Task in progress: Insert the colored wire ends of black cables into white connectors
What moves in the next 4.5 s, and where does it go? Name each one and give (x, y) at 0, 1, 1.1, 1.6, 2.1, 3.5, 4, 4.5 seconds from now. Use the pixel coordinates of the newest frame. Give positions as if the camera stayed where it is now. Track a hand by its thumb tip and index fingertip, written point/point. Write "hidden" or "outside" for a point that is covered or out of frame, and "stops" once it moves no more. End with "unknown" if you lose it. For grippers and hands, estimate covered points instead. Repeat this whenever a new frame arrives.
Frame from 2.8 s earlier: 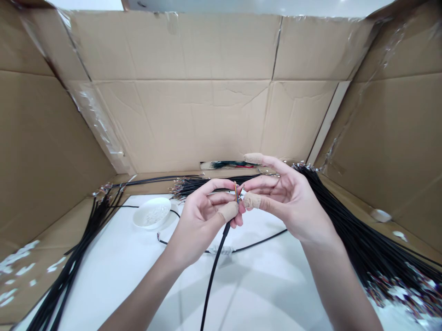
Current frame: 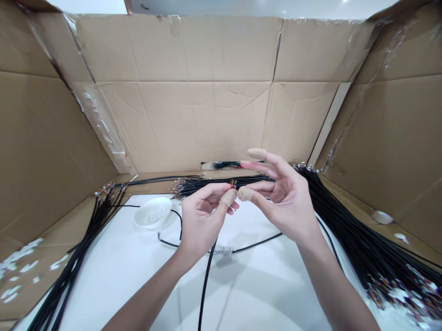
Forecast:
black cable with colored wire ends: (209, 265) (207, 265) (207, 265) (207, 266) (209, 266) (181, 271) (186, 206) (187, 252)
left hand: (238, 191)/(236, 193) (238, 193)/(237, 196) (239, 194)/(238, 196) (238, 194)/(237, 196) (245, 196)/(248, 192) (184, 144)/(174, 139) (233, 124)/(235, 126) (211, 162)/(212, 159)
right hand: (239, 193)/(249, 156) (242, 191)/(247, 165) (242, 191)/(247, 164) (243, 192)/(248, 167) (246, 192)/(260, 177) outside/(184, 266) outside/(102, 318) (204, 257)/(204, 255)

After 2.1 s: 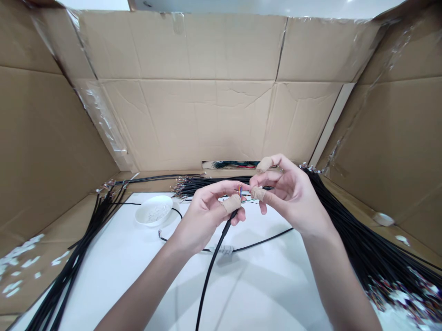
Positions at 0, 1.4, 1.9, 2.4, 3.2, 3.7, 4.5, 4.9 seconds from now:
black cable with colored wire ends: (211, 265) (183, 269) (188, 204) (188, 250) (146, 260) (128, 284) (168, 279) (214, 182)
left hand: (248, 195)/(251, 191) (186, 142)/(177, 137) (236, 123)/(238, 125) (213, 161)/(214, 158) (143, 138)/(130, 141) (99, 122)/(92, 106) (221, 187)/(207, 185) (222, 186)/(220, 177)
right hand: (249, 191)/(263, 177) outside/(186, 265) outside/(103, 315) (204, 256)/(204, 254) outside (230, 298)/(226, 285) (237, 231)/(235, 210) (226, 171)/(233, 163)

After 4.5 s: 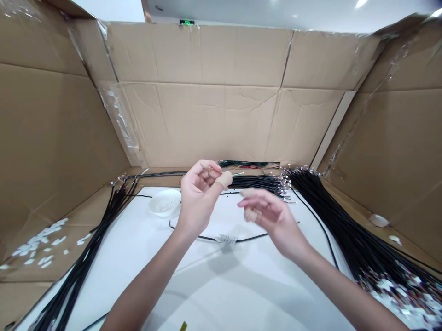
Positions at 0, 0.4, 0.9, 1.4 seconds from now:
black cable with colored wire ends: (191, 243) (226, 173) (224, 175) (198, 229)
left hand: (232, 177)/(220, 175) (232, 177)/(231, 169) (232, 172)/(232, 177) (232, 170)/(233, 173)
right hand: (243, 216)/(242, 198) (236, 165)/(242, 158) (237, 165)/(242, 162) (241, 161)/(248, 160)

